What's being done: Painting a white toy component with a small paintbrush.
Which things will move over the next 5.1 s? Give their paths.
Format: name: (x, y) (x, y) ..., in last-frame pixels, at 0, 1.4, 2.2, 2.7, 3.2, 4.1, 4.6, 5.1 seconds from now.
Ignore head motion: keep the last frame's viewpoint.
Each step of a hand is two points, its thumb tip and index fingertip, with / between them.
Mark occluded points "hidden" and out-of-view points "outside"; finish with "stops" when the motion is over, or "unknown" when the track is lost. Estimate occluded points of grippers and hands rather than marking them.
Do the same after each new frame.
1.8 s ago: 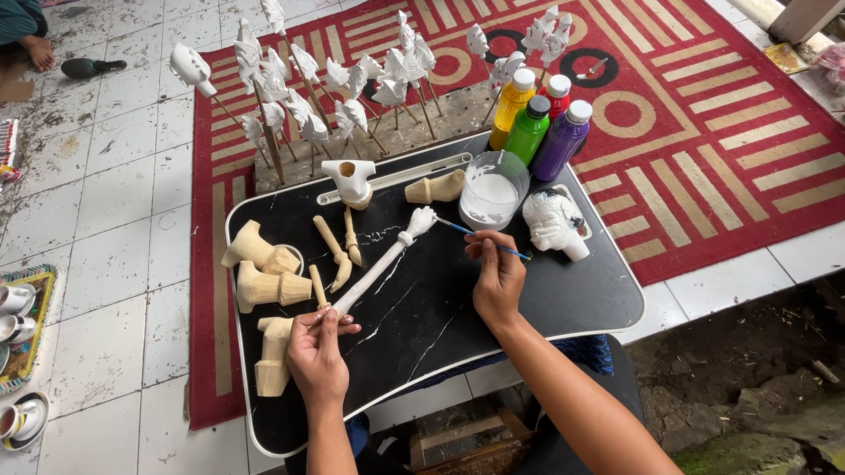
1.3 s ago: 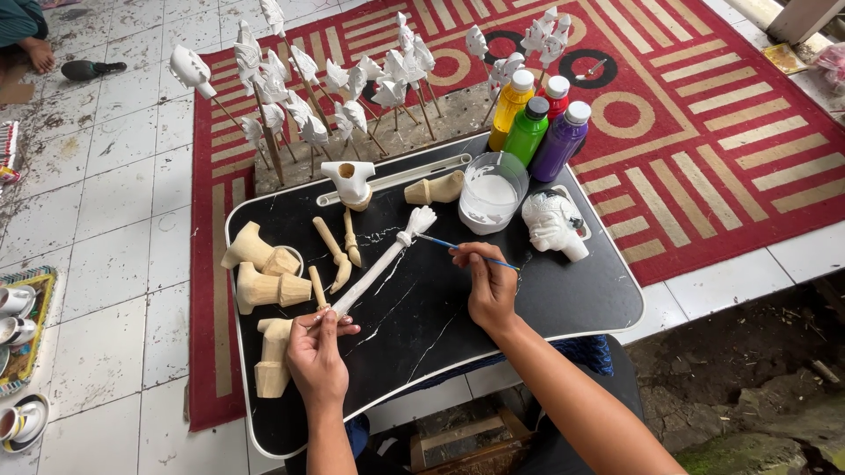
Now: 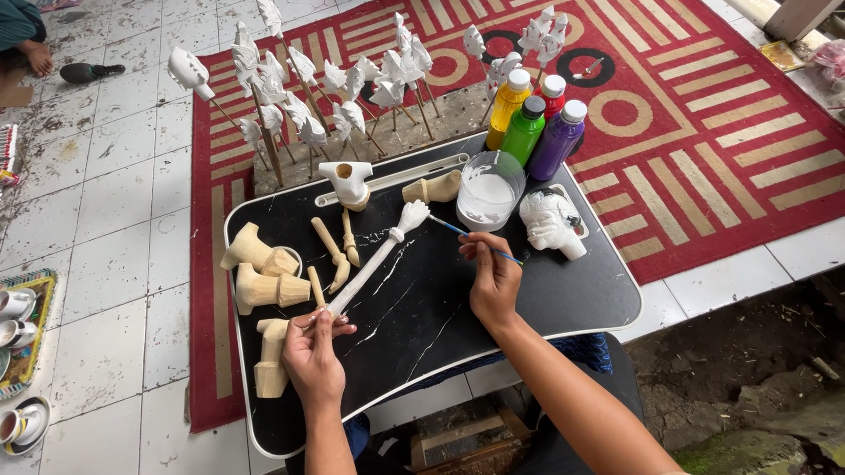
right hand: (483, 243)/(471, 237) (490, 245)/(477, 238) (490, 242)/(477, 237) (479, 252)/(464, 248) (492, 242)/(478, 237) (485, 246)/(470, 242) (486, 248)/(471, 246) (477, 255)/(461, 252)

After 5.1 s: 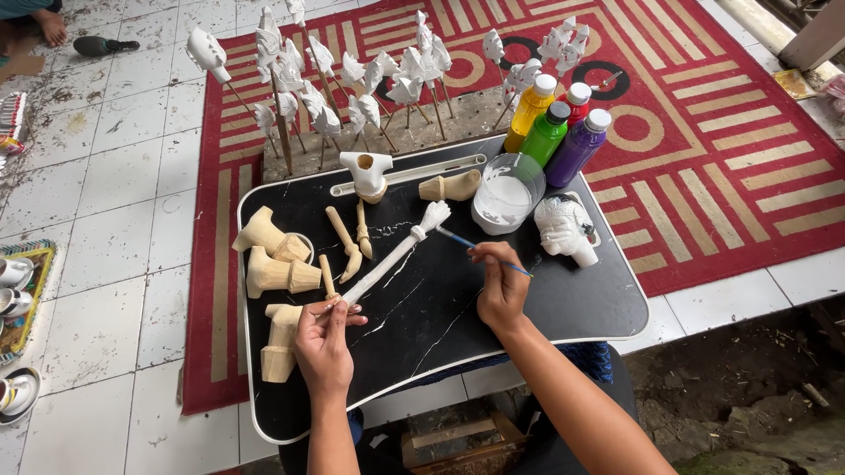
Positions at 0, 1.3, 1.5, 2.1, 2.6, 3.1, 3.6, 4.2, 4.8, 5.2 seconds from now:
right hand: (493, 255)/(476, 251) (509, 249)/(495, 242) (499, 251)/(484, 246) (507, 249)/(494, 243) (491, 258)/(476, 253) (507, 246)/(494, 238) (499, 251)/(484, 247) (493, 251)/(477, 248) (507, 247)/(494, 241) (493, 258)/(476, 255)

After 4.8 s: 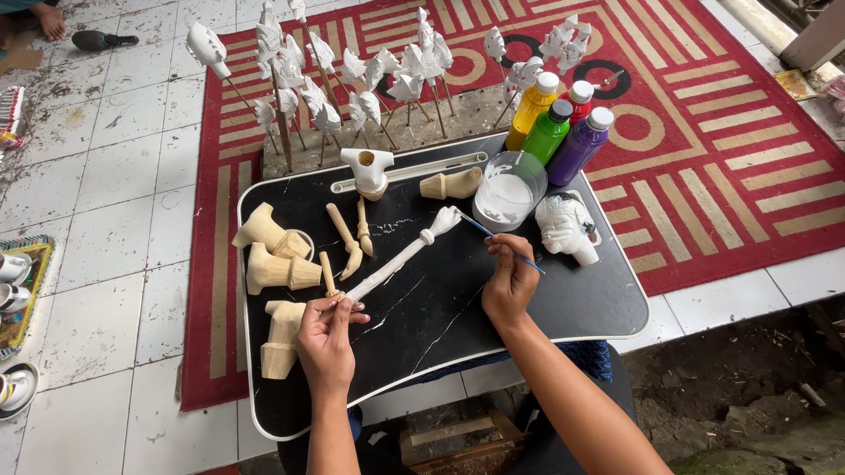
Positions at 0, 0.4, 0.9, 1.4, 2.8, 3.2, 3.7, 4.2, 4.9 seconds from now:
small blue paintbrush: (500, 243) (486, 253) (504, 241) (484, 252) (495, 244) (493, 249) (500, 242) (502, 240) (489, 252)
right hand: (508, 246)/(495, 240) (494, 256)/(477, 253) (513, 245)/(499, 240) (494, 254)/(477, 250) (501, 247)/(487, 243) (501, 250)/(485, 247) (506, 246)/(492, 239) (512, 242)/(499, 238) (497, 253)/(482, 249)

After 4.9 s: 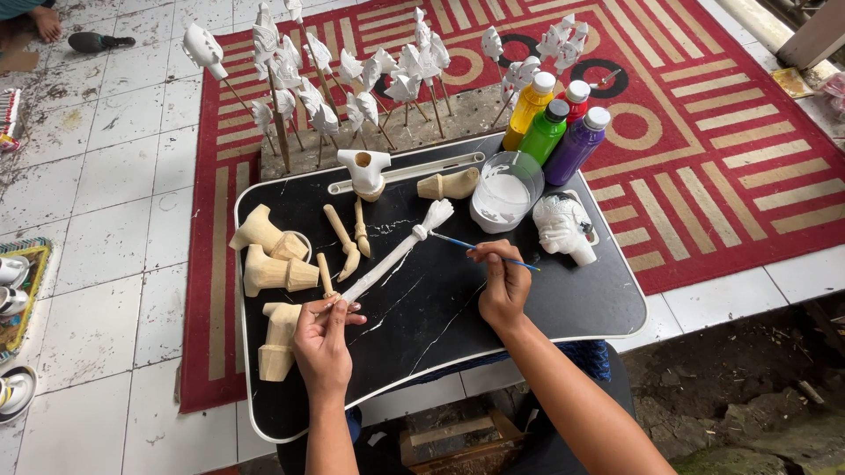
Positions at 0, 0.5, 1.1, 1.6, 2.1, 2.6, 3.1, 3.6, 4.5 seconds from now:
small blue paintbrush: (486, 252) (497, 244) (500, 237) (500, 243) (498, 242) (495, 243) (499, 236) (497, 249) (560, 175)
left hand: (340, 303)/(340, 304) (340, 303)/(340, 305) (343, 304)/(344, 304) (343, 304)/(344, 305) (344, 304)/(345, 306) (344, 304)/(345, 305) (344, 304)/(345, 304) (346, 306)/(347, 310) (360, 314)/(353, 310)
right hand: (495, 254)/(480, 249) (503, 248)/(490, 242) (511, 244)/(497, 237) (509, 249)/(495, 242) (504, 246)/(491, 241) (501, 246)/(486, 240) (509, 243)/(496, 235) (510, 254)/(494, 250) (582, 172)/(563, 173)

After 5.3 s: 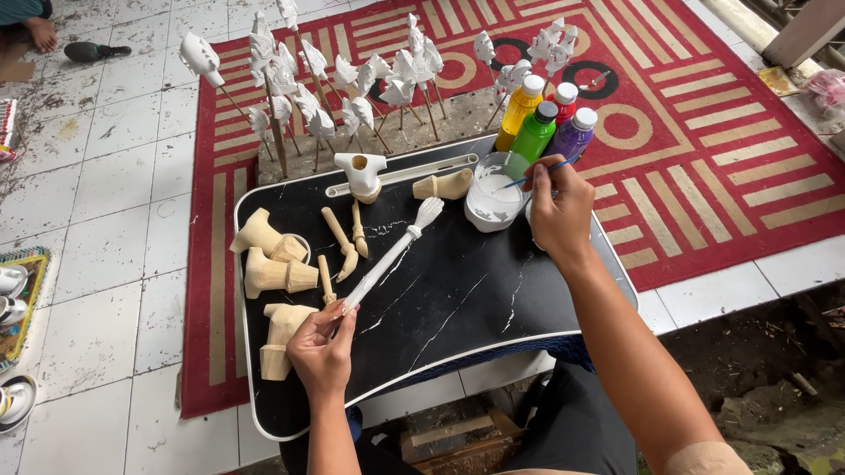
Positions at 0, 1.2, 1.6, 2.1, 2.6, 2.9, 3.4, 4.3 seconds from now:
small blue paintbrush: (540, 173) (526, 177) (553, 179) (517, 242) (518, 245) (516, 245) stops
left hand: (352, 314)/(348, 309) (350, 313)/(346, 315) (337, 311)/(334, 316) (333, 312)/(333, 315) (337, 310)/(339, 312) stops
right hand: (541, 168)/(527, 176) (527, 173)/(516, 180) (573, 178)/(554, 177) (538, 248)/(523, 245) (537, 248)/(522, 247) (532, 245)/(518, 246) stops

